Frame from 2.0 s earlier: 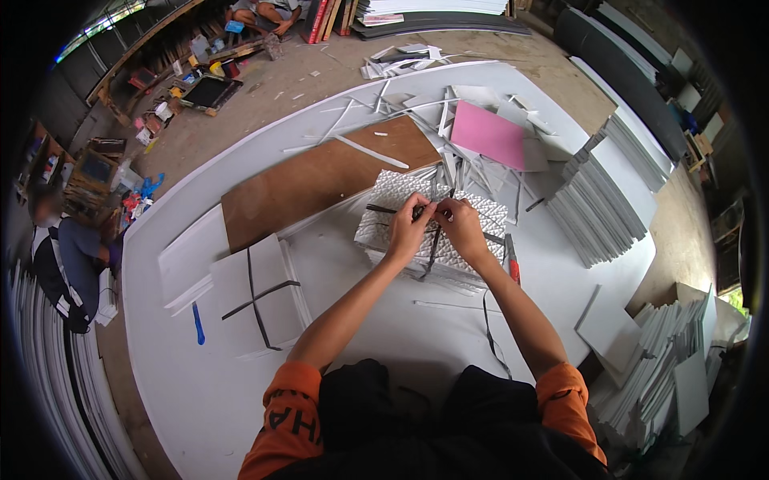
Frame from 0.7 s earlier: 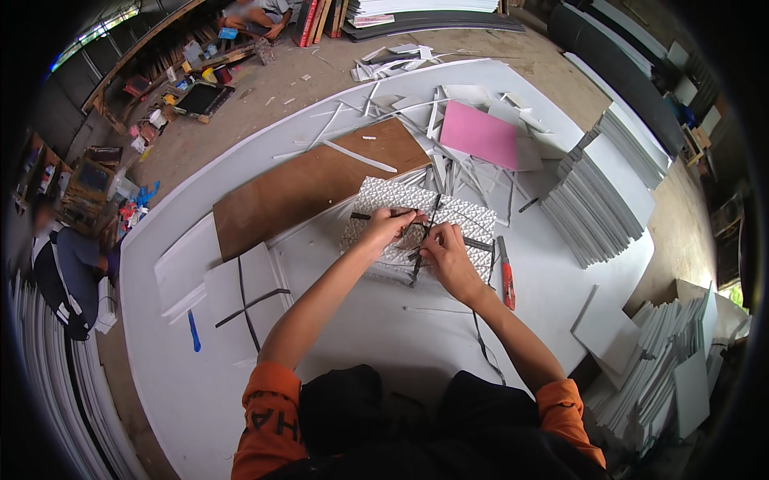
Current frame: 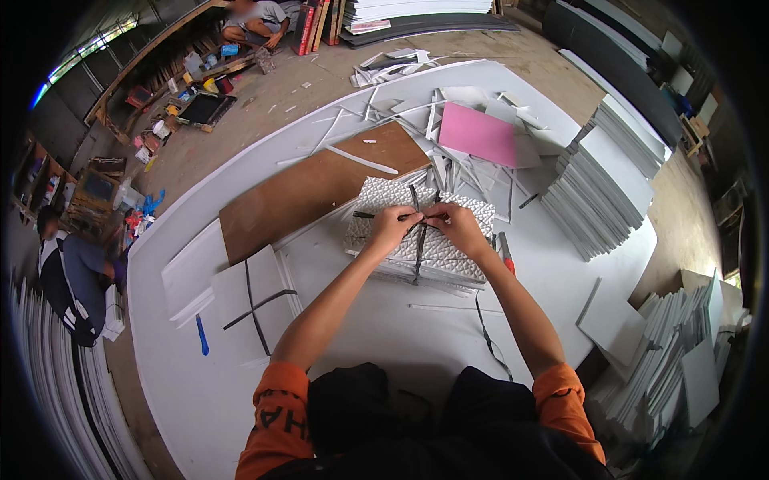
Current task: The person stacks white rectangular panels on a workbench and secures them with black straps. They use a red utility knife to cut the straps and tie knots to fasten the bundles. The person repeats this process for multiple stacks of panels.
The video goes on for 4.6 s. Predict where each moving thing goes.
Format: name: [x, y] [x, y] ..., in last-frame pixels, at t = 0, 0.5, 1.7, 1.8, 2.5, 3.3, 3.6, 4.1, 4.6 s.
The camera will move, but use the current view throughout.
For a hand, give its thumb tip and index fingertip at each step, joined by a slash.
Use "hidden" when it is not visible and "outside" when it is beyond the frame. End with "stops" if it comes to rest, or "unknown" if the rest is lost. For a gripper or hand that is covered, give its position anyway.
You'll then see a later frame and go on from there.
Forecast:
left hand: [423, 218]/[418, 220] [419, 223]/[412, 218] [407, 226]/[404, 219] [407, 226]/[403, 219] [412, 226]/[401, 220] [408, 224]/[395, 228] [401, 215]/[400, 221] [361, 201]/[355, 189] [398, 222]/[390, 223]
right hand: [432, 224]/[428, 214] [428, 225]/[430, 214] [447, 233]/[444, 223] [447, 233]/[445, 223] [445, 228]/[447, 218] [443, 220]/[445, 219] [449, 219]/[452, 217] [462, 208]/[467, 198] [453, 217]/[454, 213]

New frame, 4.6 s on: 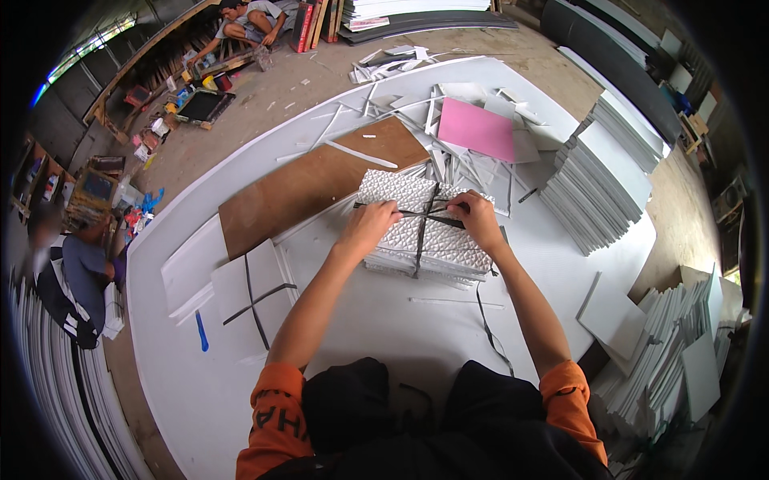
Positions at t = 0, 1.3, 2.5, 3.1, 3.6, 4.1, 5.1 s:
red utility knife: hidden [542, 227] [462, 195] [527, 263] [514, 266] stops
frayed black strap offcut: hidden hidden [427, 228] [330, 219] hidden hidden [331, 212]
short black strap offcut: hidden [494, 252] [494, 252] [494, 252] [495, 260] [539, 256] [531, 245]
left hand: [400, 214]/[391, 215] [394, 224]/[385, 206] [418, 232]/[411, 239] [334, 226]/[313, 213] [382, 206]/[371, 179] [387, 210]/[376, 184] [391, 204]/[387, 198]
right hand: [454, 210]/[455, 206] [538, 222]/[534, 223] [451, 192]/[470, 189] [520, 260]/[527, 261] [498, 229]/[496, 227] [556, 248]/[560, 243] [436, 218]/[441, 204]

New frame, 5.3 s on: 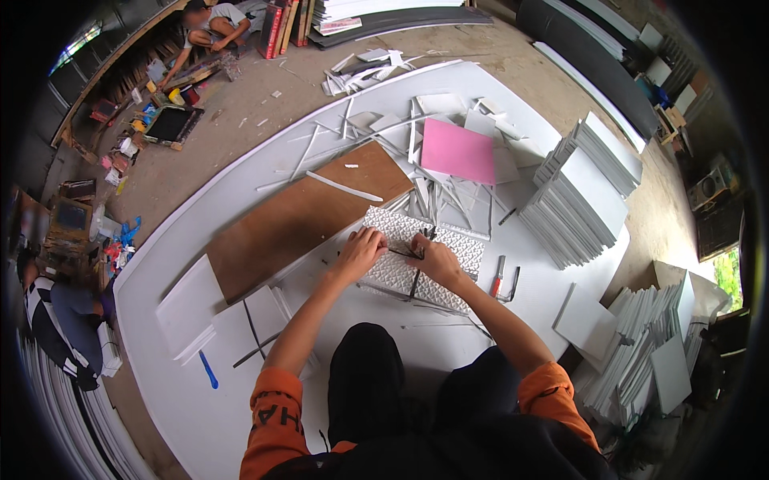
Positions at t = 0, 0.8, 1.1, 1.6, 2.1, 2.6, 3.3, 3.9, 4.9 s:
strapped bundle of textured white panels: [418, 260] [636, 302] [608, 429] outside outside outside outside outside hidden
long black strap: hidden hidden hidden [502, 423] [502, 423] [502, 423] [502, 423] [488, 450] [567, 203]
left hand: [386, 249]/[381, 243] [564, 226]/[562, 233] [595, 364]/[587, 366] [545, 464]/[534, 469] outside/[488, 475] outside [515, 458]/[515, 451] [520, 459]/[531, 456] [507, 199]/[503, 182]
right hand: [411, 260]/[420, 250] [669, 349]/[667, 360] [637, 454]/[632, 464] outside outside outside outside [496, 468]/[497, 471] [610, 272]/[608, 270]

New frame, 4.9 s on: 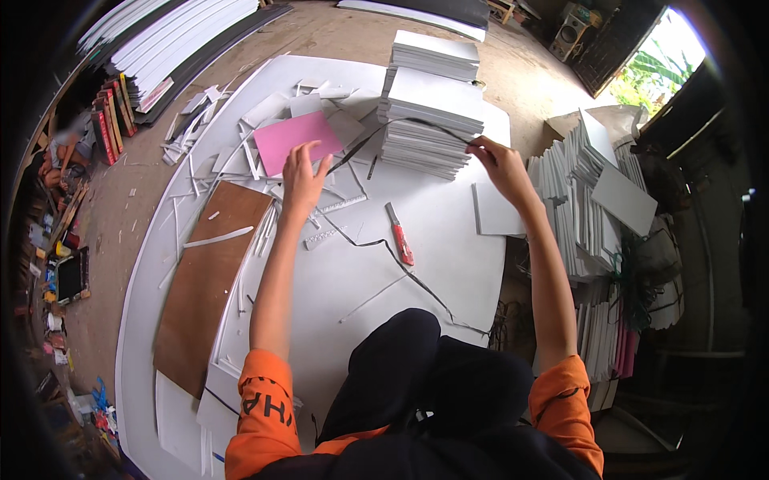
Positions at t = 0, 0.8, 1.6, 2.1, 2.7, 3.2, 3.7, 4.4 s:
red utility knife: [400, 236] [400, 236] [400, 236] [400, 236] [400, 236] [400, 236] [400, 236] [447, 221]
long black strap: [402, 120] [353, 260] [423, 215] [377, 248] [349, 285] [370, 272] [359, 289] [361, 290]
left hand: [331, 156]/[320, 145] [310, 217]/[317, 214] [241, 236]/[255, 239] [309, 218]/[324, 215] [246, 284]/[248, 291] [350, 281]/[344, 283] [287, 297]/[281, 294] [325, 310]/[322, 301]
right hand: [476, 151]/[474, 150] [327, 225]/[322, 219] [532, 193]/[535, 204] [403, 239]/[405, 206] [423, 256]/[428, 265] [394, 265]/[401, 270] [425, 246]/[433, 238] [441, 241]/[445, 228]

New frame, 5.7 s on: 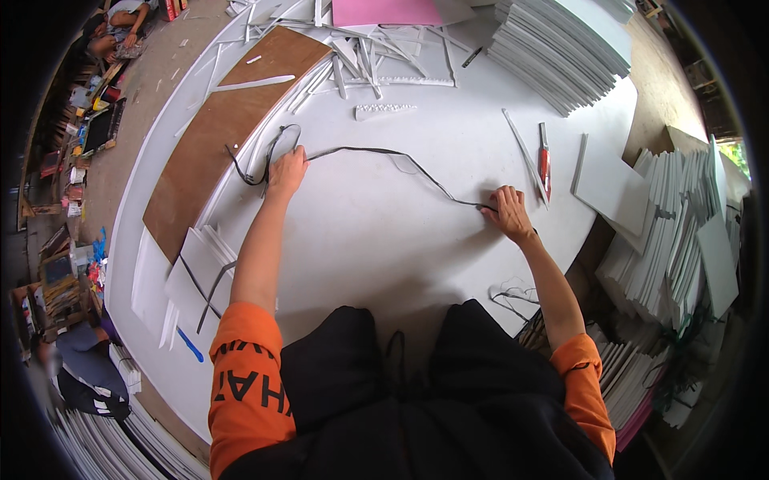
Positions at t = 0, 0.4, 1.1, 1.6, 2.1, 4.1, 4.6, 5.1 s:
long black strap: [396, 154] [388, 154] [501, 156] stops
few plain white panels: [577, 24] [577, 24] [577, 24] [587, 6] [436, 112] [444, 166] hidden hidden
few plain white panels: hidden hidden hidden hidden [577, 16] [486, 77] [429, 152] [425, 153]
left hand: [308, 164]/[300, 158] [282, 163]/[274, 151] outside outside [360, 113]/[361, 103] [389, 52]/[390, 51] [389, 191]/[383, 165] [441, 73]/[432, 49]
right hand: [494, 201]/[497, 196] [494, 175]/[498, 165] [631, 60]/[620, 68] [631, 52]/[636, 58] [496, 70]/[483, 61] [567, 67]/[559, 59] [460, 100]/[453, 93] [591, 65]/[587, 56]

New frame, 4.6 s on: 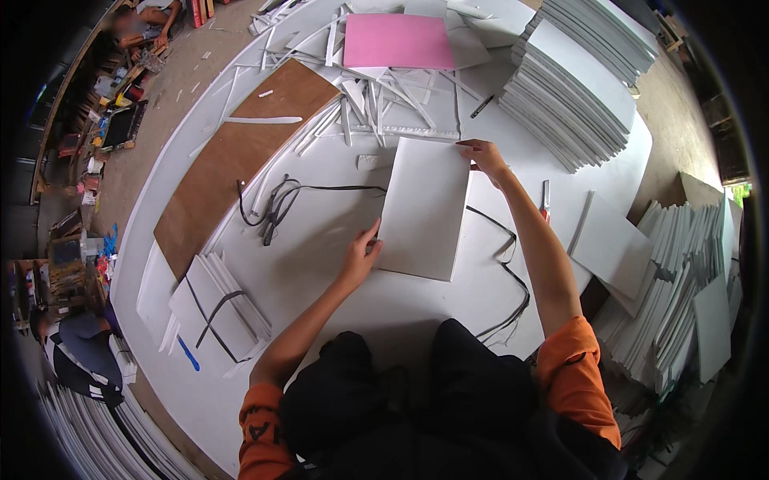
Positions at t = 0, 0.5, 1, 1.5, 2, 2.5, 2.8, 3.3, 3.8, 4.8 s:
few plain white panels: [584, 72] [584, 72] [582, 73] [538, 86] [426, 195] [422, 204] [422, 204] [422, 204] [422, 204] hidden
few plain white panels: hidden hidden hidden hidden [578, 84] [578, 84] [578, 84] [596, 89] [449, 168] [433, 201]
left hand: [383, 244]/[379, 218] [441, 132]/[435, 104] [532, 60]/[512, 42] [459, 92]/[453, 81] [378, 254]/[376, 236] [406, 170]/[404, 151] [517, 78]/[498, 49] [530, 82]/[509, 64] [375, 166]/[384, 152] [516, 87]/[498, 61]
right hand: [462, 153]/[458, 145] [601, 124]/[598, 113] [618, 129]/[618, 137] [620, 117]/[615, 113] [471, 139]/[467, 132] [555, 126]/[557, 114] [615, 149]/[623, 153] [626, 136]/[625, 142] [523, 124]/[515, 121] [622, 154]/[627, 159]

